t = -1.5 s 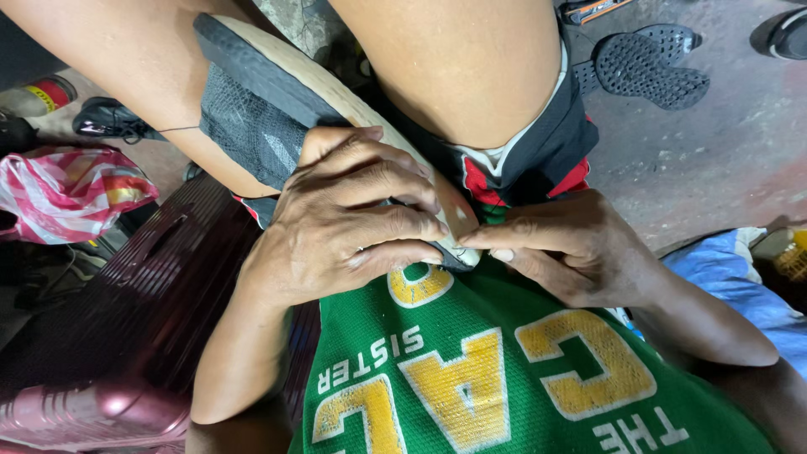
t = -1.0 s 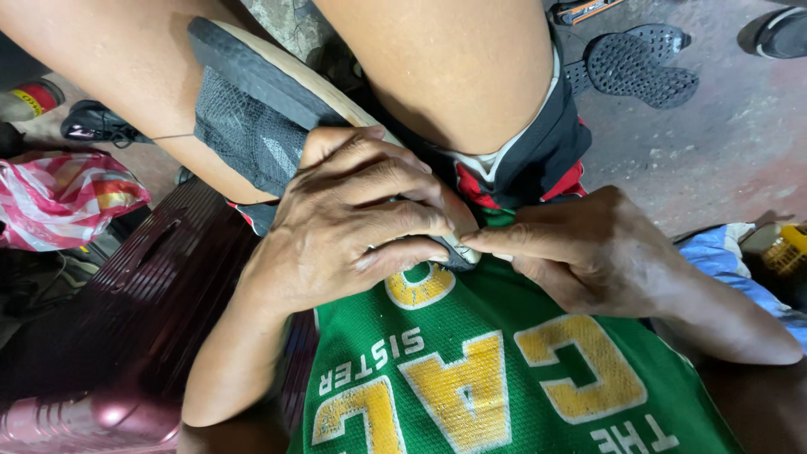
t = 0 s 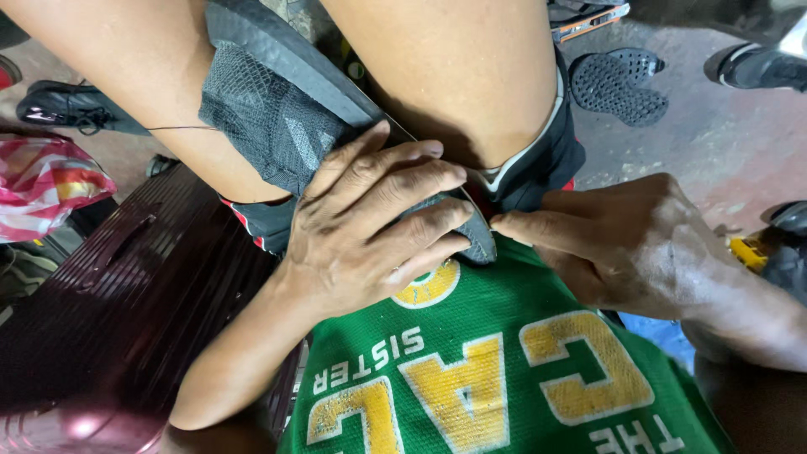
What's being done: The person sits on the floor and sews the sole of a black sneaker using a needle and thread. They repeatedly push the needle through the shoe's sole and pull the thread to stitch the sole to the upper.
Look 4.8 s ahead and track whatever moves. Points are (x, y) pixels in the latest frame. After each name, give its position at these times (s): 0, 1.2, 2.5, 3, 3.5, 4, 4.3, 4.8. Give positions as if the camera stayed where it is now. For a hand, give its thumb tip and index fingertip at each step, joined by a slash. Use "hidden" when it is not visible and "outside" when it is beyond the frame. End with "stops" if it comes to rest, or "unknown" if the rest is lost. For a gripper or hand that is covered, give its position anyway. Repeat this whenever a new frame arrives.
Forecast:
black knit sneaker with three stripes: (330, 124) (371, 130) (360, 111) (365, 111) (366, 115) (366, 117) (364, 112) (376, 101)
black thread: (179, 127) (179, 127) (179, 127) (179, 127) (179, 127) (179, 127) (179, 127) (213, 155)
left hand: (467, 249)/(465, 207) (364, 205)/(287, 155) (438, 222)/(436, 197) (397, 174)/(438, 184) (408, 153)/(468, 169) (445, 207)/(463, 197) (456, 207)/(461, 191) (294, 163)/(284, 140)
right hand: (545, 239)/(509, 224) (564, 233)/(531, 220) (556, 216)/(513, 197) (570, 228)/(519, 192) (568, 272)/(547, 221) (534, 234)/(536, 212) (518, 198)/(536, 208) (547, 204)/(544, 169)

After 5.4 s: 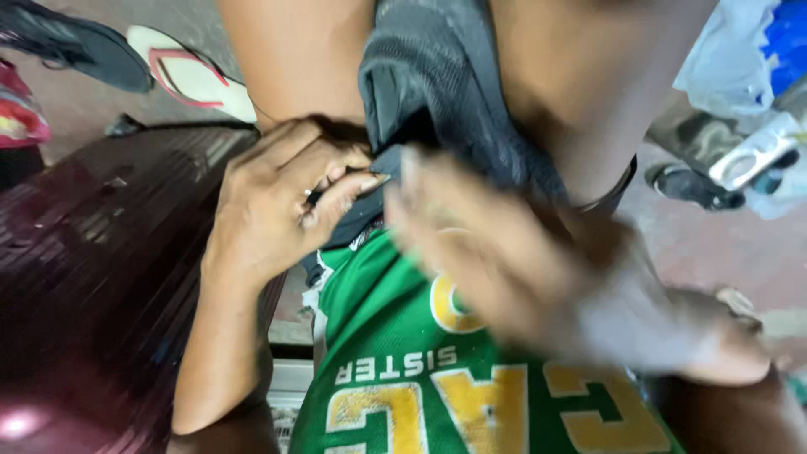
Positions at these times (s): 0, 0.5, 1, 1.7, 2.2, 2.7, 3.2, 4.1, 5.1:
black knit sneaker with three stripes: (460, 107) (452, 115) (457, 118) (422, 177) (407, 184) (399, 181) (398, 186) (400, 172) (381, 169)
stitching awl with wooden handle: hidden (618, 252) (618, 252) (618, 252) (588, 251) (564, 250) (559, 255) (561, 246) hidden
black thread: (372, 177) (342, 191) (266, 130) (279, 155) (273, 157) (263, 164) (267, 169) (276, 178) hidden
left hand: (369, 180)/(351, 156) (327, 193)/(318, 189) (381, 164)/(396, 167) (392, 218)/(412, 202) (402, 231)/(409, 211) (390, 246)/(394, 230) (392, 246)/(399, 227) (388, 232)/(397, 204) (337, 207)/(343, 175)
right hand: (438, 239)/(417, 184) (447, 204)/(411, 157) (450, 227)/(440, 211) (412, 307)/(407, 288) (551, 267)/(557, 227) (580, 266)/(578, 237) (581, 279)/(566, 255) (576, 265)/(579, 255) (542, 264)/(606, 258)

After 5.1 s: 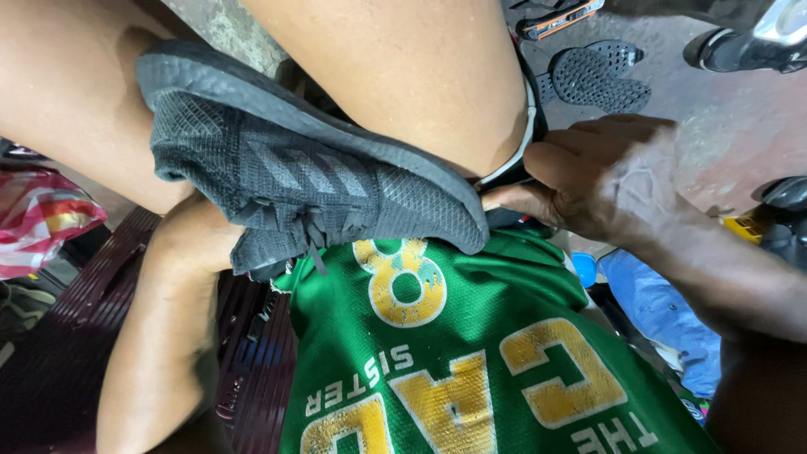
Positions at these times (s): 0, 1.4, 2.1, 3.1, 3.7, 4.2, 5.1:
black knit sneaker with three stripes: (313, 161) (302, 160) (291, 154) (288, 149) (285, 149) (286, 149) (295, 164)
stitching awl with wooden handle: hidden (523, 228) (542, 176) (546, 172) (543, 171) (539, 178) hidden
black thread: hidden (502, 204) (483, 184) (488, 178) (484, 180) (482, 179) (505, 221)
left hand: (288, 211)/(291, 176) (468, 195)/(471, 181) (474, 188)/(467, 167) (477, 183)/(465, 162) (476, 184)/(466, 162) (471, 186)/(457, 169) (468, 234)/(533, 167)
right hand: (490, 215)/(567, 188) (517, 268)/(550, 213) (475, 195)/(481, 180) (489, 187)/(495, 179) (484, 190)/(490, 186) (477, 184)/(492, 173) (536, 230)/(536, 223)

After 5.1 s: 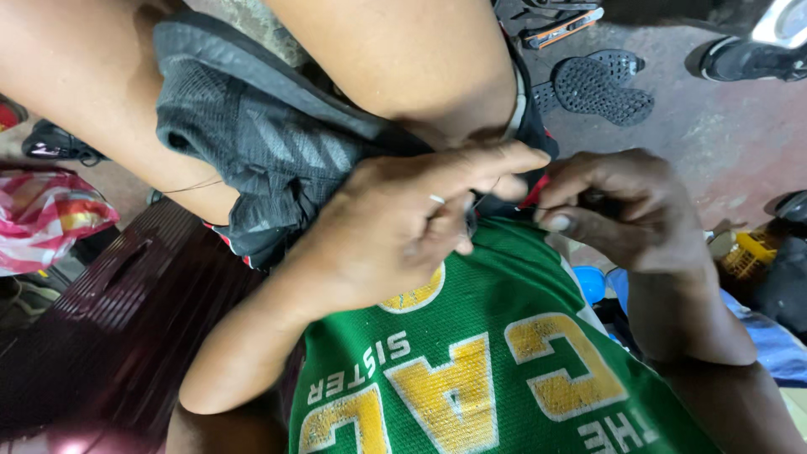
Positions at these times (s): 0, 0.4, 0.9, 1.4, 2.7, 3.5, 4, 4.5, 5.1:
stitching awl with wooden handle: hidden hidden hidden hidden (502, 201) hidden hidden hidden (550, 173)
black thread: (511, 208) (500, 243) (506, 243) (498, 231) (488, 188) (295, 180) (159, 174) (137, 174) (143, 175)
left hand: (474, 219)/(537, 147) (498, 256)/(529, 112) (503, 253)/(534, 101) (485, 246)/(519, 135) (249, 211)/(245, 179) (200, 192)/(194, 204) (64, 187)/(76, 162) (292, 213)/(286, 186) (280, 205)/(302, 180)
right hand: (543, 221)/(544, 214) (511, 178)/(526, 172) (781, 250)/(792, 242) (517, 207)/(498, 175) (478, 238)/(480, 147) (499, 242)/(497, 196) (543, 169)/(546, 118) (495, 214)/(495, 194) (585, 141)/(565, 170)

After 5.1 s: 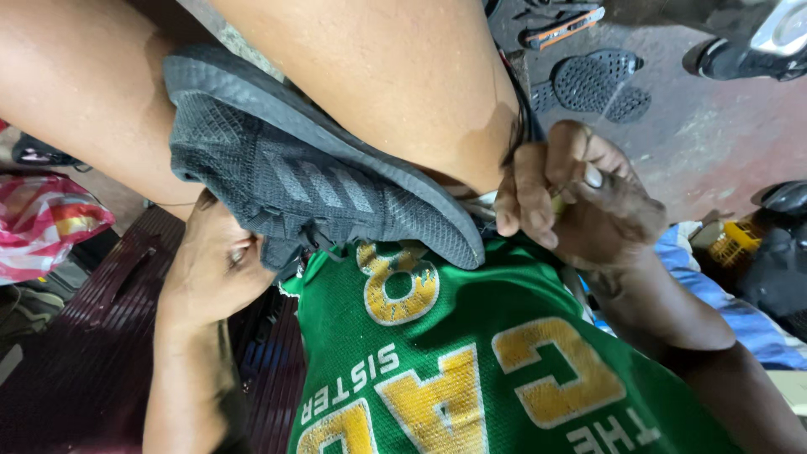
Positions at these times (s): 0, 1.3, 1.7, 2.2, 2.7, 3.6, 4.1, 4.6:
black knit sneaker with three stripes: (322, 170) (315, 184) (317, 176) (291, 136) (286, 158) (278, 167) (262, 152) (245, 155)
stitching awl with wooden handle: (557, 202) (490, 126) (502, 131) (502, 159) (476, 206) (442, 267) (437, 254) hidden
black thread: (177, 204) (439, 99) (444, 98) (476, 192) (443, 163) stops
left hand: (297, 221)/(318, 198) (274, 231)/(264, 218) (218, 269)/(216, 223) (451, 245)/(436, 177) (400, 287)/(391, 256) (404, 285)/(395, 254) (414, 267)/(402, 234) (390, 259)/(356, 221)
right hand: (591, 176)/(572, 199) (465, 157)/(482, 185) (480, 157)/(495, 187) (491, 171)/(494, 205) (544, 209)/(504, 184) (482, 269)/(441, 257) (479, 266)/(440, 246) (498, 251)/(451, 242)

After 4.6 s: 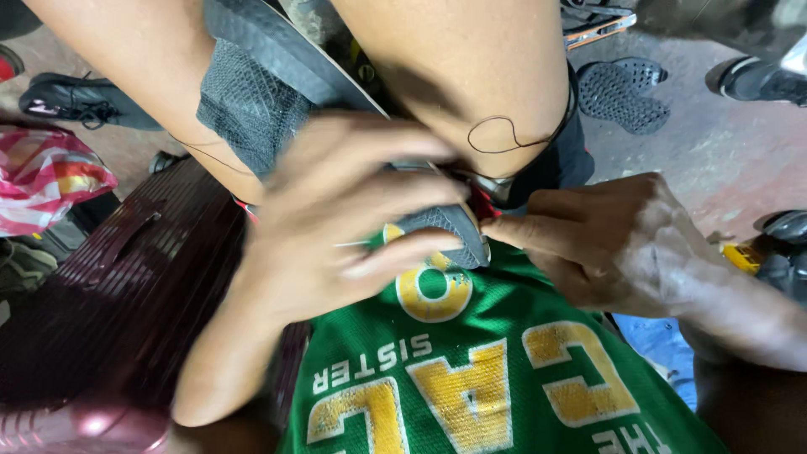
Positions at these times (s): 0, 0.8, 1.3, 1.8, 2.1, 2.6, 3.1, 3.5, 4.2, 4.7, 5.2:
black knit sneaker with three stripes: (315, 107) (372, 129) (373, 124) (373, 123) (367, 120) (365, 125) (381, 133) (381, 133) (381, 133) (384, 132) (371, 152)
stitching awl with wooden handle: hidden hidden hidden hidden (499, 229) (521, 215) (546, 199) (560, 194) (583, 186) (548, 200) (526, 210)
black thread: (499, 136) (499, 136) (499, 136) (499, 136) (499, 136) (499, 136) (499, 136) (499, 136) (303, 159) (211, 173) (220, 184)
left hand: (445, 228)/(419, 185) (424, 249)/(423, 203) (448, 247)/(432, 215) (454, 245)/(441, 200) (459, 233)/(438, 187) (452, 238)/(415, 209) (348, 201)/(326, 185) (134, 184)/(125, 179) (282, 149)/(304, 154) (362, 195)/(349, 197) (364, 211)/(362, 196)
right hand: (534, 237)/(490, 224) (548, 211)/(512, 208) (547, 269)/(521, 223) (559, 256)/(526, 217) (549, 274)/(545, 230) (548, 249)/(554, 215) (555, 194)/(553, 187) (585, 183)/(570, 171) (603, 195)/(583, 179) (565, 202)/(553, 186) (552, 232)/(546, 206)

